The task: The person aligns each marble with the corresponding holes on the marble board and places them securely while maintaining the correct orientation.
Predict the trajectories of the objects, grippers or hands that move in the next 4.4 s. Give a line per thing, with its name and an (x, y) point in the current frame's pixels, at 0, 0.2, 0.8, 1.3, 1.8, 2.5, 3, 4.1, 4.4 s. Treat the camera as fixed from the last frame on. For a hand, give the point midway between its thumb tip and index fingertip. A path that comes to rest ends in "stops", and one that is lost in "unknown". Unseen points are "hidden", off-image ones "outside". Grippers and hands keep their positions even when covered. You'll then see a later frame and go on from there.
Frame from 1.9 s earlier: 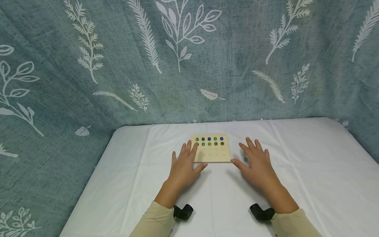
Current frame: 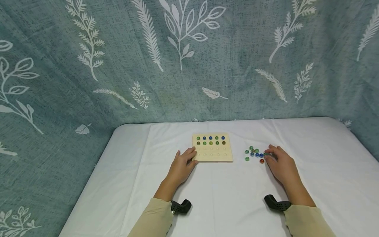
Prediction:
green glass marble: (265, 155) (266, 155) (266, 152) (237, 145) (226, 148) stops
right hand: (267, 153) (267, 153) (266, 149) (240, 144) (229, 145) (227, 147) (228, 147) (254, 137) (255, 143)

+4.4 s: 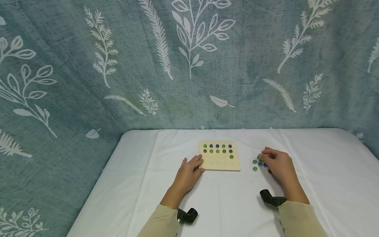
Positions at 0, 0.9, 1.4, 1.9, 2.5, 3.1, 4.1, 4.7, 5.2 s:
green glass marble: (259, 157) (258, 157) (258, 158) (258, 157) (256, 155) (236, 157) (232, 162) stops
right hand: (262, 151) (260, 155) (260, 155) (260, 154) (259, 152) (238, 155) (234, 161) (235, 161) (240, 155)

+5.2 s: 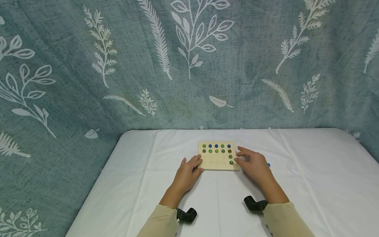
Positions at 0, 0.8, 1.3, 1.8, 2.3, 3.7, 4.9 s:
green glass marble: (254, 162) (254, 162) (253, 162) (252, 162) (249, 157) (223, 156) (224, 157)
right hand: (238, 155) (255, 157) (254, 160) (254, 160) (251, 155) (226, 155) (241, 149)

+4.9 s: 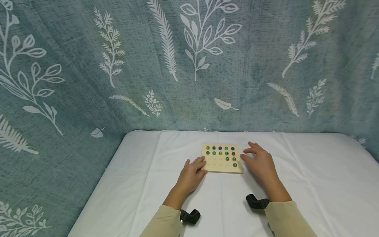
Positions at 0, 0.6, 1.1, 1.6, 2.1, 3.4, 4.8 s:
blue glass marble: hidden (268, 168) (268, 168) (268, 168) (268, 167) (259, 161) (220, 158)
right hand: (245, 152) (267, 154) (270, 160) (267, 165) (268, 166) (260, 156) (223, 157)

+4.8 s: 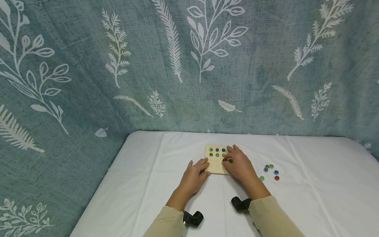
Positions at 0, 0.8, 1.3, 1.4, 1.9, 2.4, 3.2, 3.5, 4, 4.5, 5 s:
blue glass marble: (277, 172) (277, 172) (277, 172) (277, 172) (277, 172) (276, 172) (276, 172) (276, 172) (276, 172) (277, 170) (268, 160)
right hand: (226, 159) (237, 158) (267, 159) (271, 160) (278, 165) (278, 167) (277, 167) (277, 167) (277, 168) (277, 166) (269, 158)

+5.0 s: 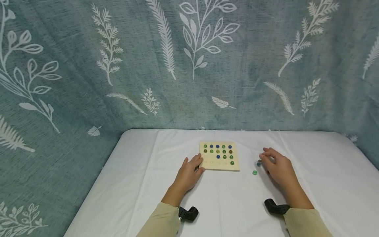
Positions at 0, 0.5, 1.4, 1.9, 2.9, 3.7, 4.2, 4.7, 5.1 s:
blue glass marble: (261, 155) (222, 155) (212, 156) stops
right hand: (261, 153) (225, 153) (214, 155) (214, 155) (255, 148) (264, 156) stops

